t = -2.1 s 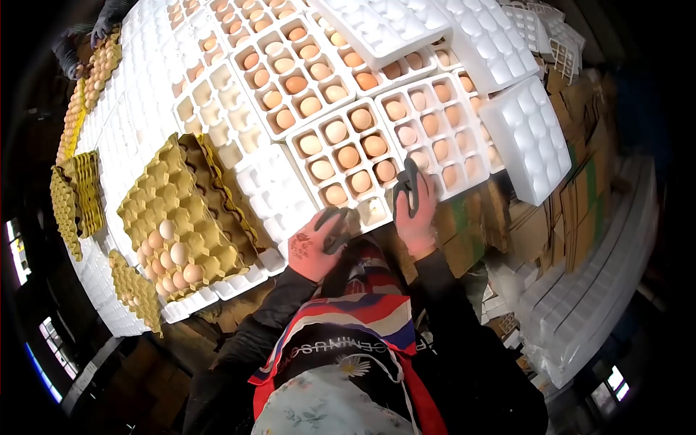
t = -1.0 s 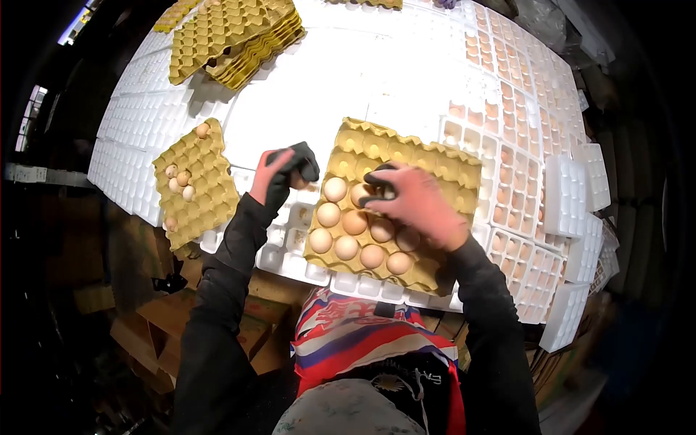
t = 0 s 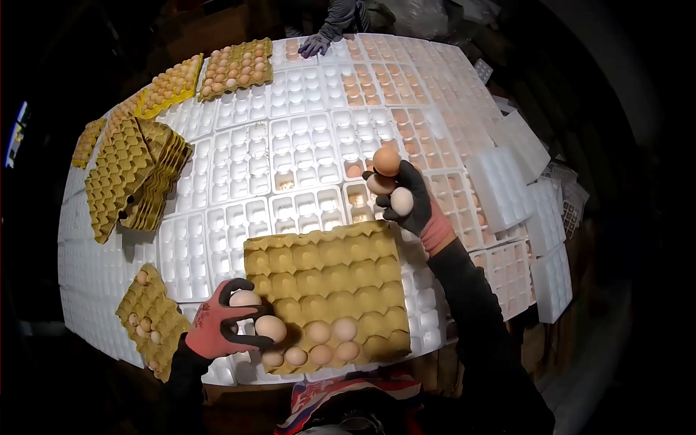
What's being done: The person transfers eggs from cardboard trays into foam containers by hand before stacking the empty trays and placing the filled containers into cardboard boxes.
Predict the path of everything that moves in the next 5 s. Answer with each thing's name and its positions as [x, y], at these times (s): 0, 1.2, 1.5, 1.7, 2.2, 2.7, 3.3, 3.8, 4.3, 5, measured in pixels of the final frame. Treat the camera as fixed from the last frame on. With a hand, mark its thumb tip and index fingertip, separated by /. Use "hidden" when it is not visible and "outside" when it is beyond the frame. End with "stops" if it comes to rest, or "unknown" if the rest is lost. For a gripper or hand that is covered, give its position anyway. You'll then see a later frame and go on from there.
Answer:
cardboard egg tray: [326, 296] [326, 296] [326, 296] [326, 296] [326, 296] [326, 296] [326, 296] [326, 296] [326, 296] [84, 167]
handful of eggs: [388, 182] [370, 151] [370, 151] [370, 151] [370, 151] [370, 151] [370, 151] [370, 151] [370, 151] hidden
handful of eggs: [258, 315] [365, 170] [367, 170] [368, 169] [371, 169] [375, 168] [375, 168] [375, 168] [375, 168] hidden
handful of eggs: hidden hidden [339, 336] [323, 344] [352, 349] [384, 345] [425, 191] [427, 197] hidden hidden
handful of eggs: hidden hidden [302, 355] [278, 364] [257, 375] [314, 348] [405, 197] [407, 239] hidden hidden
left hand: [261, 348]/[260, 311] [391, 194]/[414, 184] [309, 233]/[309, 200] [285, 364]/[288, 334] [270, 374]/[261, 351] [313, 362]/[322, 345] [397, 213]/[397, 197] [404, 266]/[402, 261] [441, 240]/[460, 220] [63, 225]/[63, 219]
right hand: [394, 169]/[375, 170] [442, 219]/[446, 194] [367, 327]/[356, 300] [323, 346]/[312, 323] [357, 356]/[346, 321] [390, 341]/[383, 323] [423, 207]/[427, 193] [465, 231]/[476, 216] [472, 255]/[476, 238] [108, 166]/[111, 144]

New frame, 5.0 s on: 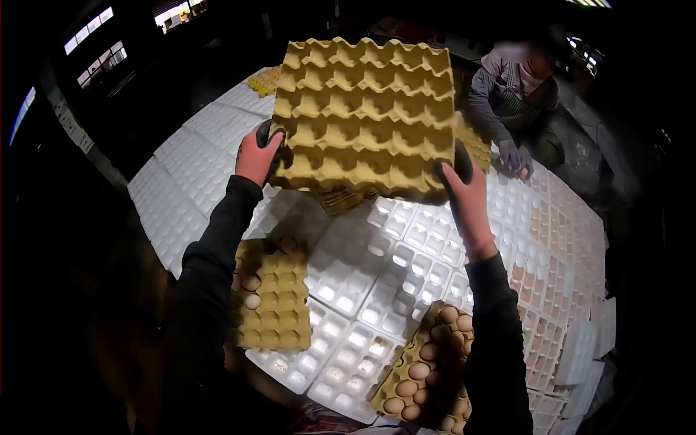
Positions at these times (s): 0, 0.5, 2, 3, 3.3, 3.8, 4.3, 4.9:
cardboard egg tray: [364, 117] [338, 119] [359, 142] stops
handful of eggs: hidden hidden [528, 343] [514, 401] [518, 399] [518, 399] hidden hidden
handful of eggs: hidden hidden [471, 333] [521, 384] [489, 406] [491, 409] hidden hidden
handful of eggs: hidden hidden hidden hidden hidden hidden [498, 383] [472, 413]
left hand: [280, 134]/[278, 127] [291, 143]/[288, 136] [465, 356]/[473, 341] [518, 402]/[531, 385] [492, 411]/[498, 407] [489, 433]/[503, 424] [487, 372]/[497, 352] [487, 396]/[493, 376]
right hand: [445, 164]/[445, 145] [394, 113]/[404, 109] [536, 338]/[528, 328] [498, 405]/[511, 396] [515, 418]/[528, 410] outside/[532, 426] [527, 397]/[529, 379] [481, 422]/[489, 417]

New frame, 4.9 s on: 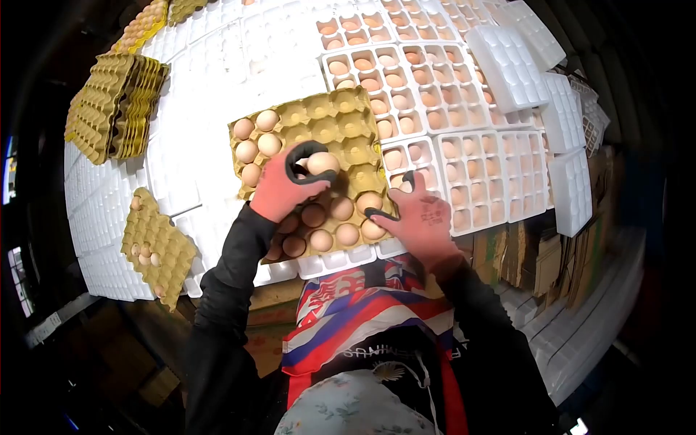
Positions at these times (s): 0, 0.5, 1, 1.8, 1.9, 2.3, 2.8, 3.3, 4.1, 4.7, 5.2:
white foam container: [572, 191] [587, 191] [518, 160] stops
handful of eggs: [394, 201] [606, 221] [572, 201] [534, 124] stops
handful of eggs: [315, 165] [349, 203] [480, 205] [529, 142] hidden hidden hidden hidden [526, 149] stops
handful of eggs: hidden hidden hidden hidden hidden [317, 115] [304, 112] [301, 149] [533, 179] [524, 176] [524, 176]
handful of eggs: hidden hidden hidden hidden hidden [256, 129] [240, 143] [209, 159] [400, 148] [512, 173] hidden
left hand: [328, 186]/[324, 155] [380, 231]/[382, 196] [507, 219]/[502, 194] [549, 149]/[560, 131] [544, 156]/[553, 142] [260, 137]/[249, 101] [247, 140]/[243, 116] [195, 138]/[204, 141] [396, 186]/[409, 139] [506, 188]/[517, 169] [275, 182]/[263, 146]
right hand: [376, 218]/[393, 202] [615, 221]/[606, 211] [580, 198]/[571, 191] [565, 160]/[577, 156] [579, 163]/[587, 160] [302, 122]/[299, 93] [270, 104]/[269, 97] [284, 158]/[281, 133] [541, 178]/[536, 176] [545, 210]/[559, 204] [368, 200]/[366, 163]

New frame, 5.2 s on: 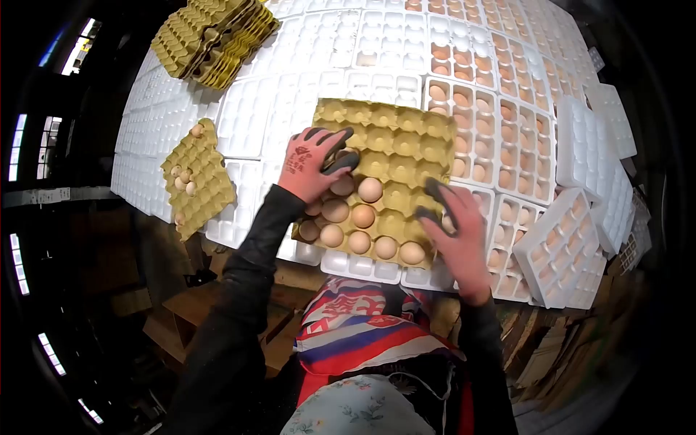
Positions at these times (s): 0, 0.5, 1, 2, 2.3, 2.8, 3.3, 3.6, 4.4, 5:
handful of eggs: [448, 222] [336, 158] [338, 182] [614, 149] [632, 160] hidden hidden hidden hidden hidden
handful of eggs: [335, 169] [270, 182] [305, 223] [580, 147] [585, 163] stops
handful of eggs: hidden hidden hidden hidden hidden [404, 251] [407, 260] [412, 256] [591, 208] [606, 140]
handful of eggs: hidden hidden hidden hidden hidden [349, 221] [290, 198] [328, 215] [431, 206] [584, 107]
left hand: [344, 169]/[348, 131] [273, 185]/[286, 173] [297, 233]/[307, 219] [580, 155]/[589, 150] [598, 165]/[609, 154] [325, 146]/[322, 122] [287, 192]/[299, 180] [327, 223]/[332, 199] [417, 245]/[431, 200] [581, 118]/[585, 105]
right hand: [425, 222]/[437, 188] [333, 163]/[341, 145] [336, 196]/[344, 181] [613, 153]/[618, 153] [628, 170]/[635, 164] [418, 168]/[412, 142] [411, 278]/[418, 247] [416, 276]/[416, 247] [597, 208]/[598, 196] [610, 134]/[614, 125]

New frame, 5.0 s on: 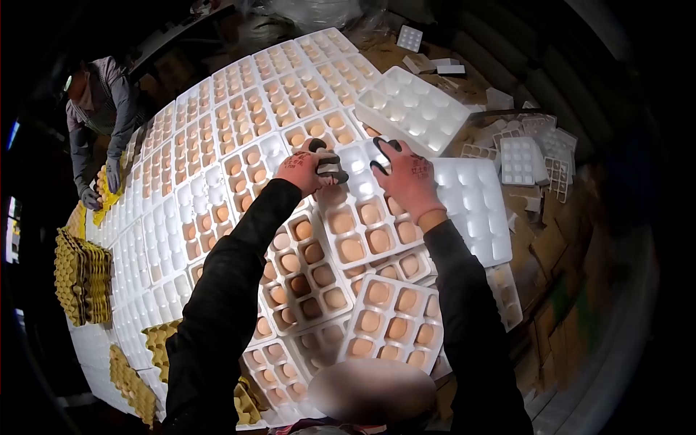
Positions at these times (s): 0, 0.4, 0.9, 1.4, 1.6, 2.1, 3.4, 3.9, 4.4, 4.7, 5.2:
cardboard egg tray: [169, 353] [169, 353] [191, 372] [127, 400] [138, 416] [141, 434] [68, 277] stops
pale egg: [185, 348] [185, 348] [185, 348] [109, 377] [117, 396] [112, 375] [116, 370] stops
handful of eggs: [324, 169] [364, 149] hidden hidden hidden hidden hidden hidden hidden hidden hidden
handful of eggs: hidden hidden hidden hidden hidden hidden [177, 337] [180, 330] [227, 346] [498, 281] [497, 226]
handful of eggs: hidden hidden hidden hidden hidden hidden [127, 334] [163, 341] [184, 334] [255, 342] [463, 242]
left hand: [332, 183]/[333, 157] [374, 159]/[382, 132] [175, 383]/[163, 379] [139, 422]/[133, 415] outside/[144, 434] outside [126, 334]/[127, 325] [164, 349]/[157, 331] [182, 345]/[183, 326] [257, 372]/[260, 337] [457, 247]/[465, 228]
right hand: [379, 163]/[381, 142] [402, 129]/[411, 109] [226, 381]/[236, 363] [114, 381]/[97, 367] [125, 406]/[114, 400] [116, 379]/[108, 375] [169, 341]/[173, 322] [172, 330]/[173, 307] [236, 331]/[217, 325] [509, 276]/[509, 262] [497, 210]/[508, 191]

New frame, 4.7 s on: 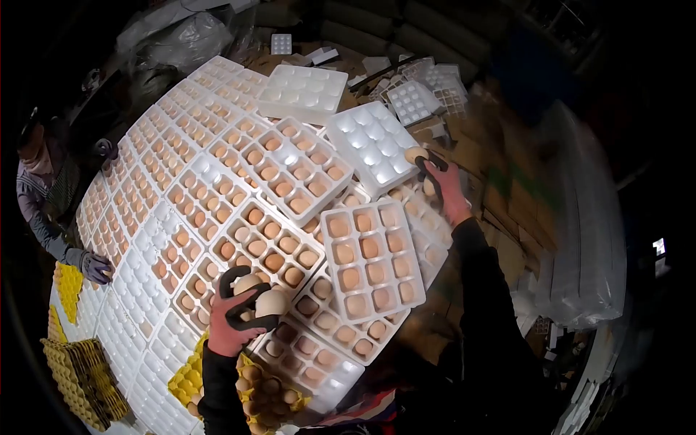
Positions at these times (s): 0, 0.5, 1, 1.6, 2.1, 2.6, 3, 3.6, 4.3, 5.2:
white foam container: [302, 94] [302, 94] [302, 94] [303, 94] [199, 133] [219, 275] stops
handful of eggs: [422, 169] [402, 138] [396, 145] hidden hidden hidden hidden hidden hidden hidden
handful of eggs: [261, 296] [381, 159] [391, 161] [382, 182] hidden hidden hidden hidden hidden hidden
handful of eggs: hidden hidden hidden hidden hidden [210, 393] [197, 394] [190, 405] [224, 298] [188, 366]
handful of eggs: hidden hidden hidden hidden hidden [204, 390] [174, 426] [190, 407] [222, 315] [186, 368]
left hand: [276, 325]/[263, 289] [379, 164]/[378, 151] [393, 175]/[392, 168] [341, 156]/[336, 130] [289, 249]/[261, 229] [223, 382]/[201, 360] [167, 415]/[171, 410] [201, 410]/[185, 392] [232, 324]/[225, 300] [198, 428]/[182, 411]
right hand: [427, 158]/[423, 154] [396, 127]/[398, 111] [398, 138]/[400, 130] [339, 108]/[335, 90] [220, 210]/[227, 171] [230, 374]/[206, 362] [206, 373]/[198, 358] [206, 393]/[200, 385] [250, 287]/[235, 268] [211, 414]/[199, 398]

